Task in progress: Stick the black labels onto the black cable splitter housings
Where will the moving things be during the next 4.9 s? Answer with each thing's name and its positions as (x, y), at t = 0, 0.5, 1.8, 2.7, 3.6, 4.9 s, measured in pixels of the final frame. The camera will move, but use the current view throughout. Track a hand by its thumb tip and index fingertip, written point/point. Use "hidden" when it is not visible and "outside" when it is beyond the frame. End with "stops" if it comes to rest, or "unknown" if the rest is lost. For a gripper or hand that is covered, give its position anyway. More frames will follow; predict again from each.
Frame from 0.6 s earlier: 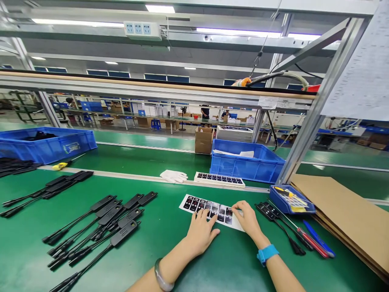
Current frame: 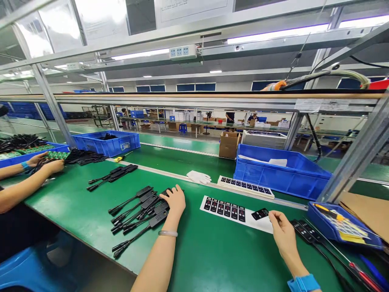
black cable splitter: (164, 195) (214, 198) (248, 239) (249, 240) (244, 237) (301, 233)
black label: (260, 214) (263, 212) (249, 230) (250, 230) (244, 226) (298, 228)
left hand: (177, 192)/(177, 186) (221, 196)/(217, 192) (253, 246)/(250, 228) (254, 245)/(250, 228) (241, 222)/(246, 224) (235, 233)/(234, 221)
right hand: (270, 213)/(269, 215) (272, 210)/(272, 214) (250, 220)/(252, 222) (250, 220)/(252, 223) (238, 236)/(240, 216) (281, 224)/(275, 214)

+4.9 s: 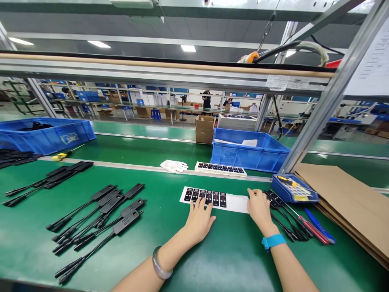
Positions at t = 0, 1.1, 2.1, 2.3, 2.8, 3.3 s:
black cable splitter: (119, 229) (119, 229) (218, 214) (220, 219) (225, 222) (224, 222)
black label: (223, 200) (231, 197) (237, 204) (232, 204) (226, 207) (226, 207)
left hand: (212, 216)/(212, 205) (168, 204)/(171, 193) (227, 213)/(218, 203) (227, 222)/(219, 205) (228, 225)/(223, 206) (228, 223)/(223, 207)
right hand: (252, 199)/(247, 191) (241, 193)/(240, 194) (237, 195)/(238, 197) (233, 197)/(234, 199) (226, 201)/(228, 202) (226, 201)/(229, 202)

